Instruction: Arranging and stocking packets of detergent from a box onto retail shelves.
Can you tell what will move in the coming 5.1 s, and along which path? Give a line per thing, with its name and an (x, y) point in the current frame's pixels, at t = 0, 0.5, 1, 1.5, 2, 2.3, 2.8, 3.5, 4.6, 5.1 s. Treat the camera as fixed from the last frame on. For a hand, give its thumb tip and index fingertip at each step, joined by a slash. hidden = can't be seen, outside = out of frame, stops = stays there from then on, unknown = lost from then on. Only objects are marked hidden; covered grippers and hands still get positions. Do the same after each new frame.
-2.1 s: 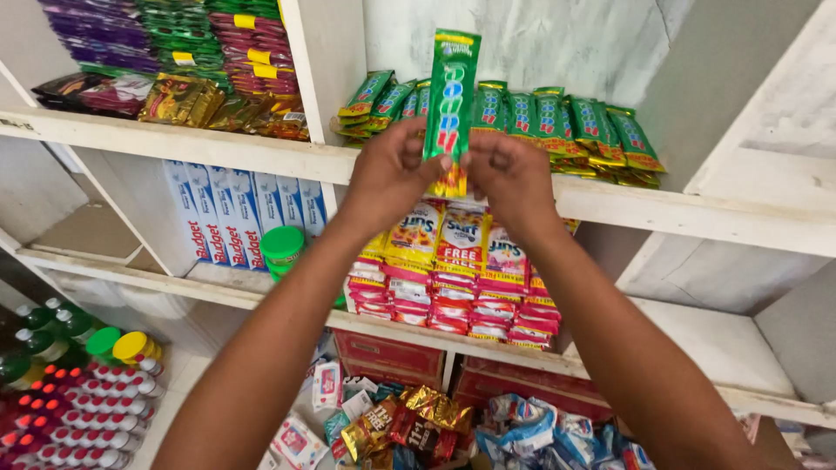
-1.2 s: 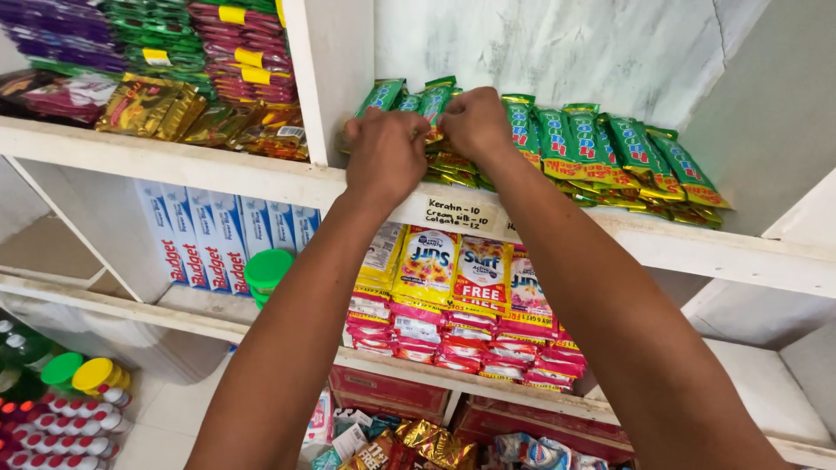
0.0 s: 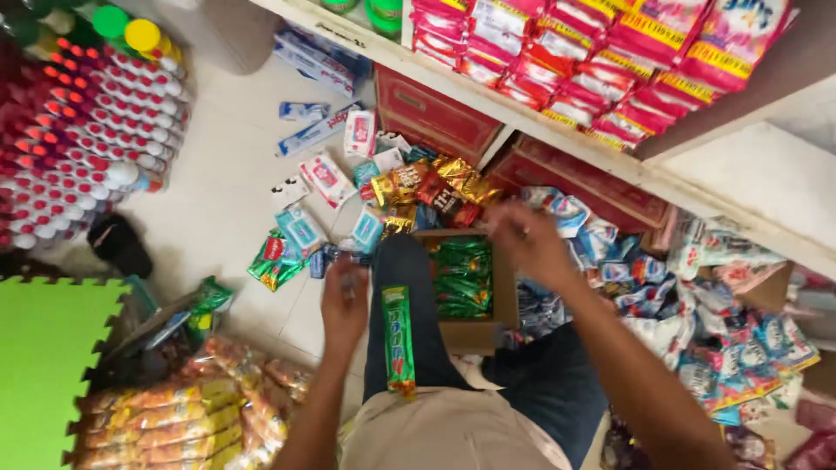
green toothpaste sachet: (398, 338) (387, 326) (509, 405) (536, 429) (575, 400) (612, 411) (593, 410) (599, 408) (601, 358) (605, 359)
left hand: (363, 271)/(351, 256) (396, 344)/(382, 296) (481, 451)/(489, 346) outside/(503, 362) (558, 419)/(577, 328) outside/(617, 363) (601, 448)/(602, 335) (596, 446)/(556, 336) (535, 405)/(549, 384) (531, 405)/(541, 386)
right hand: (494, 228)/(490, 221) (434, 357)/(432, 320) outside/(535, 340) outside/(559, 343) outside/(595, 345) outside/(630, 328) outside/(606, 348) (662, 361)/(647, 360) (712, 315)/(676, 301) (692, 313)/(685, 297)

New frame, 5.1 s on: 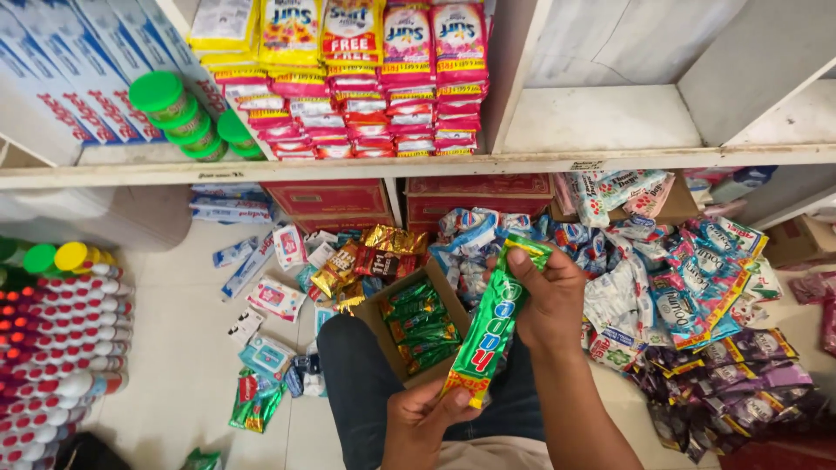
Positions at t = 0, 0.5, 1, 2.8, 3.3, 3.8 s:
green toothpaste sachet: (494, 322) (454, 274) (385, 63) hidden hidden hidden
left hand: (464, 393)/(472, 375) (431, 343)/(434, 323) (342, 166)/(343, 140) outside unknown
right hand: (517, 255)/(513, 247) (455, 304)/(450, 282) (388, 114)/(382, 94) unknown

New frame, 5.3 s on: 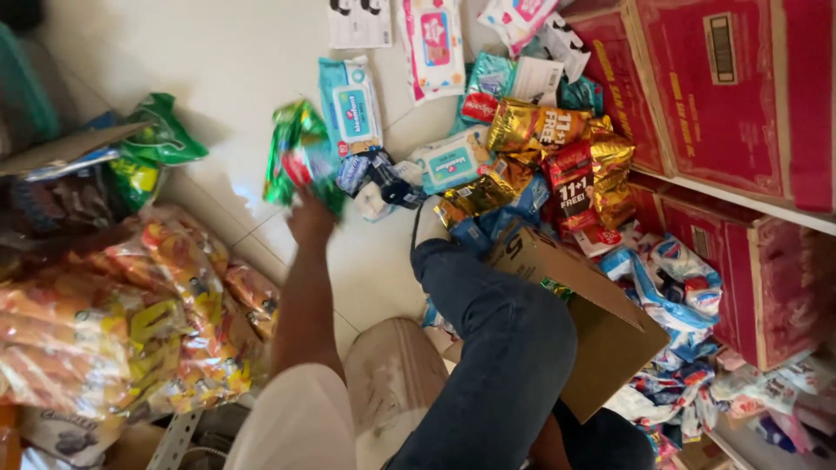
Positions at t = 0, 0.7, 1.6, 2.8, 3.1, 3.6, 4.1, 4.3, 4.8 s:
strip of green toothpaste sachets: (300, 157) (262, 400) hidden outside outside outside outside outside outside
open cardboard box of green sachets: (581, 313) (575, 396) (591, 462) stops
left hand: (326, 204)/(289, 179) (290, 445)/(301, 427) unknown
right hand: (512, 460)/(509, 450) (507, 461)/(506, 446) outside outside outside outside outside outside outside

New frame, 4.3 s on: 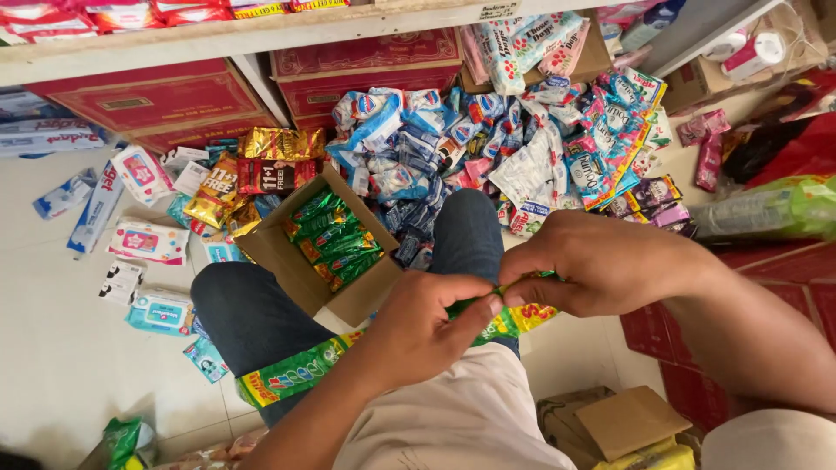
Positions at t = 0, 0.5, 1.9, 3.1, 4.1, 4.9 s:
strip of green toothpaste sachets: (333, 355) (325, 349) (338, 304) stops
green toothpaste sachet: hidden (517, 273) (507, 218) (410, 258) (375, 220) (375, 219)
left hand: (501, 306)/(489, 317) (487, 292)/(477, 295) (506, 259)/(489, 208) (416, 314)/(377, 224) (400, 249)/(348, 188) (378, 242)/(336, 178)
right hand: (516, 306)/(512, 303) (509, 306)/(492, 282) (525, 190)/(512, 186) (417, 280)/(422, 202) (375, 243)/(370, 179) (356, 241)/(353, 173)

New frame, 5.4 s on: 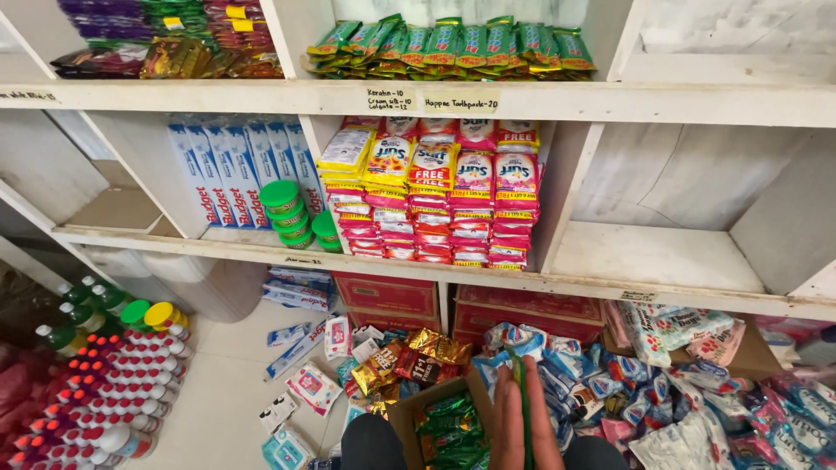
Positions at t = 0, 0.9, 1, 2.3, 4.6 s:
green toothpaste sachet: (524, 407) outside outside (500, 432) hidden
left hand: (539, 435)/(514, 386) outside/(539, 415) outside/(541, 416) (455, 409)/(459, 389) (577, 69)/(573, 59)
right hand: (529, 418)/(529, 371) (583, 395)/(535, 359) (565, 383)/(527, 373) (570, 449)/(561, 432) (545, 368)/(544, 372)

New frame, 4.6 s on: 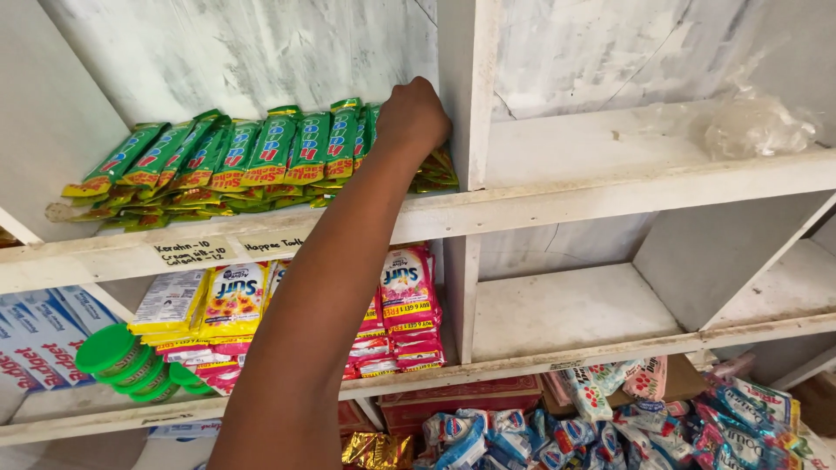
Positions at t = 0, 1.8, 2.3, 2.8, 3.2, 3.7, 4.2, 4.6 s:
left hand: (431, 123)/(425, 109) (412, 116)/(418, 96) outside outside outside outside outside outside

